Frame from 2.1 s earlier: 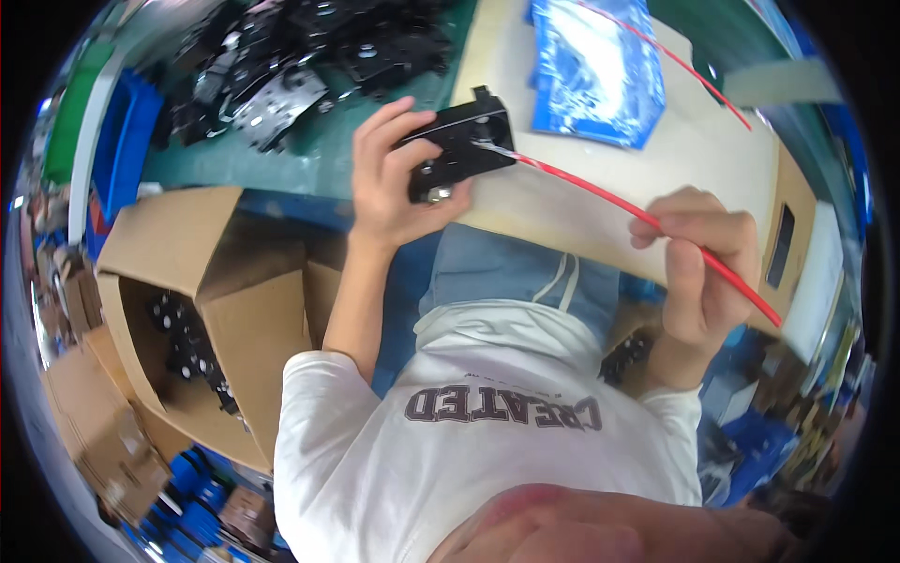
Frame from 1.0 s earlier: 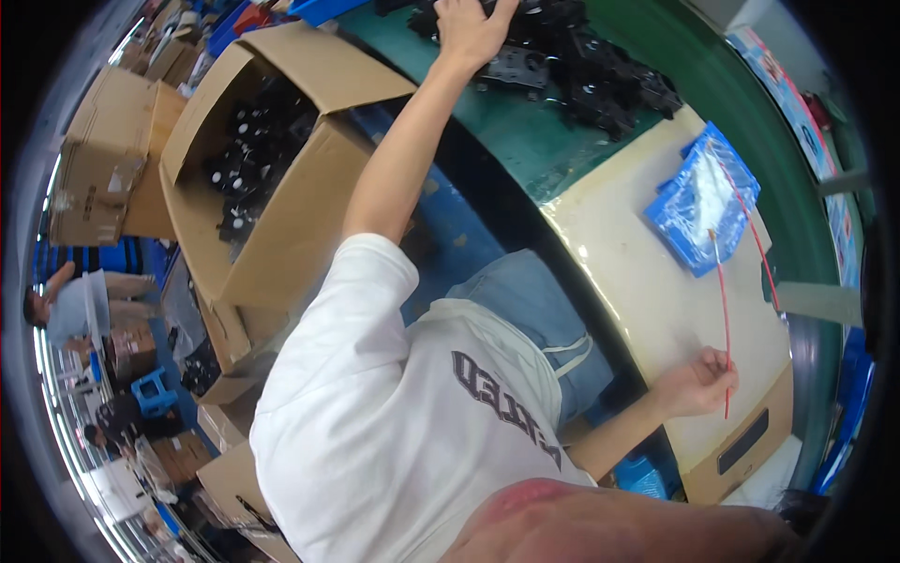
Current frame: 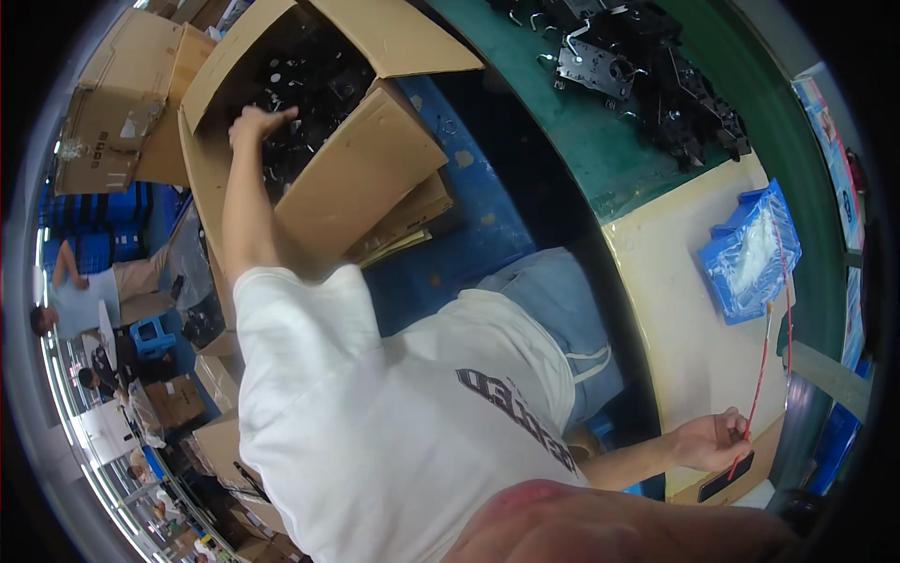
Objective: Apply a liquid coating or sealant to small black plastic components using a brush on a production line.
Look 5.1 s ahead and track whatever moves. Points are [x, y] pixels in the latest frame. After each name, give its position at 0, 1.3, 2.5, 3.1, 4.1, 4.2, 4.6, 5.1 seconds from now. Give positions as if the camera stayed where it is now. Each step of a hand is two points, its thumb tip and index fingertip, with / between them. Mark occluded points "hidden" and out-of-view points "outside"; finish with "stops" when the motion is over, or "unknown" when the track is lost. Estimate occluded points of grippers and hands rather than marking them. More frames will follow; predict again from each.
red-handled brush: [759, 387] [757, 395] [784, 367] [770, 359] [751, 368] [752, 372] [746, 382] [767, 397]
black plastic component: [278, 129] [647, 199] [665, 239] [667, 238] [669, 241] [669, 242] [670, 247] [671, 257]
left hand: [292, 114]/[255, 115] [642, 159]/[647, 156] [634, 238]/[685, 221] [634, 238]/[685, 217] [634, 236]/[681, 225] [634, 238]/[680, 227] [634, 241]/[679, 234] [637, 252]/[683, 248]
right hand: [746, 443]/[742, 434] [737, 450]/[738, 435] [774, 365]/[767, 360] [766, 408]/[762, 396] [720, 397]/[724, 392] [714, 395]/[720, 392] [681, 386]/[696, 391] [706, 394]/[717, 391]

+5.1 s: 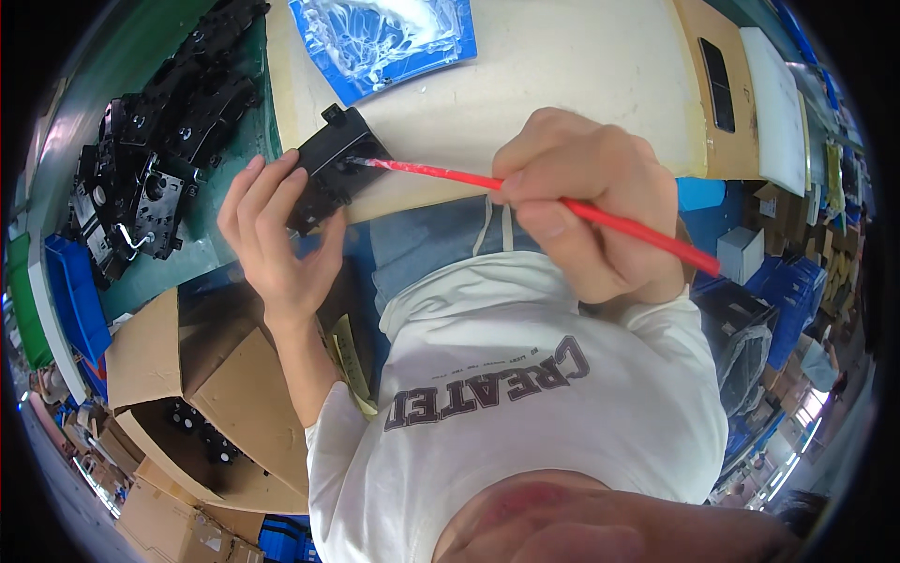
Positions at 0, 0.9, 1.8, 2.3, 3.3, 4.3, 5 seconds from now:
red-handled brush: [513, 189] [500, 20] [492, 48] stops
black plastic component: [335, 167] [306, 180] [290, 166] [290, 188] [259, 142] [211, 156] [715, 319]
black plastic component: hidden hidden hidden hidden [229, 20] [178, 23] [790, 293]
left hand: [330, 207]/[308, 171] [318, 213]/[272, 169] [302, 189]/[256, 150] [320, 215]/[253, 186] [233, 29]/[196, 12] [189, 45]/[144, 54] [764, 315]/[786, 262]
right hand: [518, 207]/[516, 195] [509, 31]/[507, 23] [522, 96]/[533, 70] [441, 239]/[432, 192] [271, 137]/[244, 119] [227, 152]/[211, 64] [707, 335]/[751, 293]

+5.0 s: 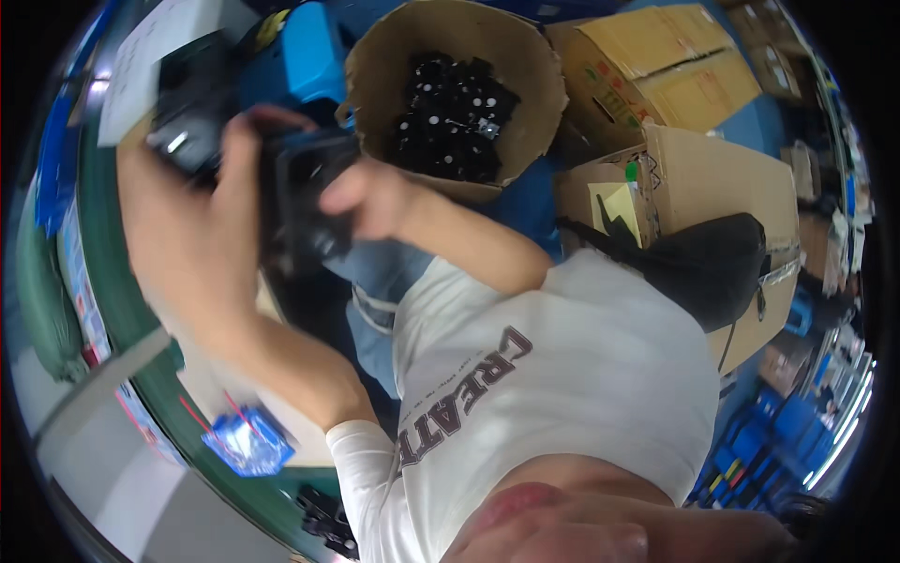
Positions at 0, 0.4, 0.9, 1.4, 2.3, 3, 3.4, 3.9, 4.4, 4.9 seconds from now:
black plastic component: [312, 197] [467, 137] hidden hidden hidden hidden hidden hidden hidden hidden
black plastic component: [194, 106] [447, 81] hidden hidden hidden hidden hidden hidden hidden hidden
bunch of black plastic components: hidden hidden hidden [334, 544] [344, 525] [346, 514] stops
left hand: [245, 133]/[176, 156] [462, 96]/[430, 90] [431, 145]/[423, 144] [298, 551]/[292, 556] [323, 522]/[316, 523] [329, 514]/[318, 517] stops
right hand: [333, 208]/[264, 120] [473, 128]/[459, 116] [423, 128]/[418, 129] [297, 444]/[288, 445] [325, 513]/[332, 503] [314, 491]/[335, 491] [314, 486]/[323, 483] stops

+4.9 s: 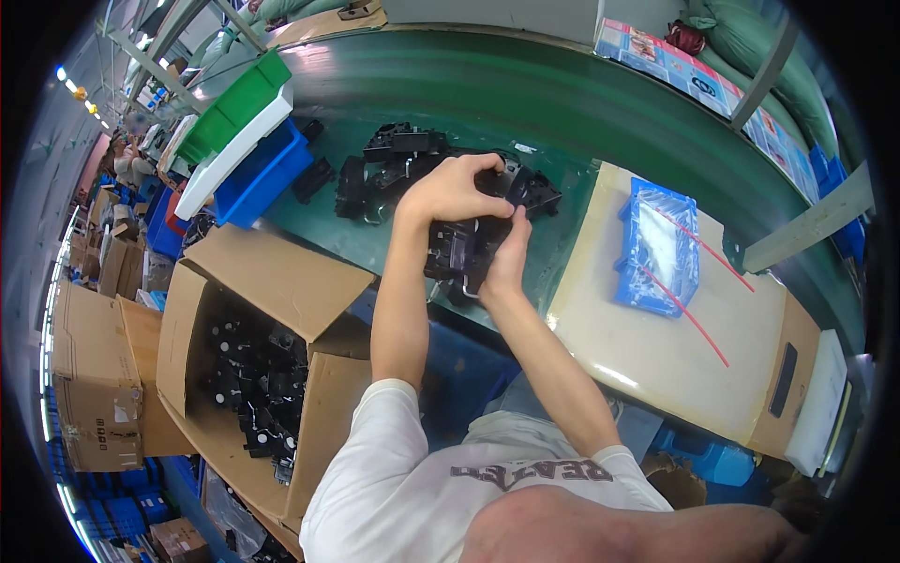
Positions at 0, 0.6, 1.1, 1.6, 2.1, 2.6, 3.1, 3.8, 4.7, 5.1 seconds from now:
bunch of black plastic components: [475, 229] [504, 242] [713, 403] outside [654, 550] [626, 504] [634, 484] hidden hidden hidden
left hand: [502, 211]/[497, 182] [538, 226]/[530, 189] [693, 411]/[731, 363] outside/[729, 559] outside/[660, 561] [627, 516]/[636, 508] [653, 499]/[655, 483] [654, 475]/[655, 471] [429, 299]/[424, 264] [398, 176]/[391, 108]
right hand: [522, 213]/[500, 205] [549, 218]/[512, 200] [692, 344]/[685, 298] [711, 543]/[729, 523] [641, 558]/[661, 540] [622, 515]/[627, 501] [642, 496]/[637, 485] [673, 470]/[677, 465] [569, 377]/[573, 365] [506, 427]/[503, 398]

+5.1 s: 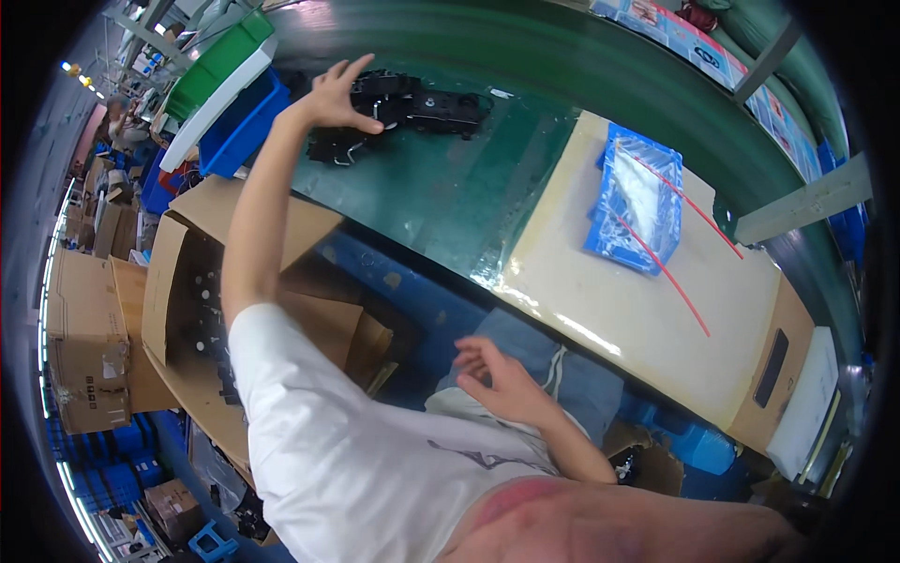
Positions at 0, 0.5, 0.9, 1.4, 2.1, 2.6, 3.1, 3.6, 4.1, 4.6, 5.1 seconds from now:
bunch of black plastic components: [391, 110] [390, 106] [389, 108] [386, 122] [383, 118] [387, 121] [401, 115] [404, 110] stops
left hand: [371, 120]/[367, 55] [391, 127]/[382, 76] [395, 128]/[388, 73] [399, 99]/[392, 76] [402, 89]/[389, 83] [410, 106]/[397, 84] [405, 103]/[393, 83] [408, 100]/[405, 79] [414, 83]/[411, 75] [416, 93]/[414, 72] [414, 91]/[412, 69]
right hand: [466, 377]/[466, 346] [458, 122]/[446, 146] [453, 101]/[449, 118] [427, 125]/[418, 131] [429, 95]/[398, 119] [435, 96]/[405, 102] [433, 101]/[406, 106] [434, 103]/[404, 105] [438, 101]/[408, 102] [434, 103]/[404, 105] [432, 108]/[405, 108]

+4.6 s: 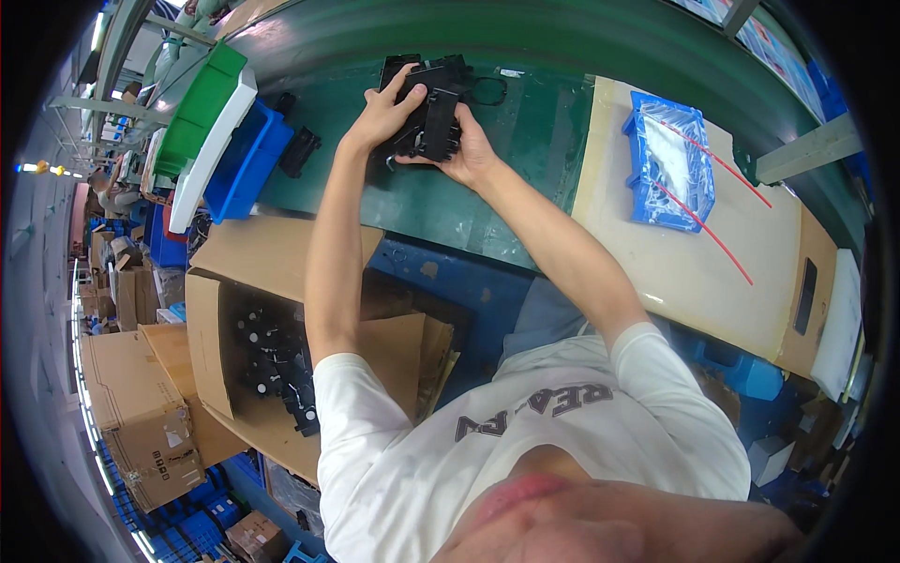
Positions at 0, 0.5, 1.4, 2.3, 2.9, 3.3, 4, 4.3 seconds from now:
bunch of black plastic components: [427, 111] [427, 112] [439, 109] [442, 108] [445, 85] [482, 89] [732, 383] [739, 471]
left hand: [425, 90]/[414, 68] [423, 89]/[411, 65] [437, 92]/[421, 71] [437, 80]/[420, 71] [436, 52]/[414, 38] [479, 41]/[447, 23] [767, 386]/[792, 341] [763, 477]/[784, 463]
right hand: [449, 99]/[416, 105] [448, 103]/[418, 108] [463, 97]/[424, 100] [474, 94]/[431, 96] [487, 73]/[432, 69] [543, 74]/[464, 59] [734, 385]/[717, 349] [723, 473]/[738, 450]

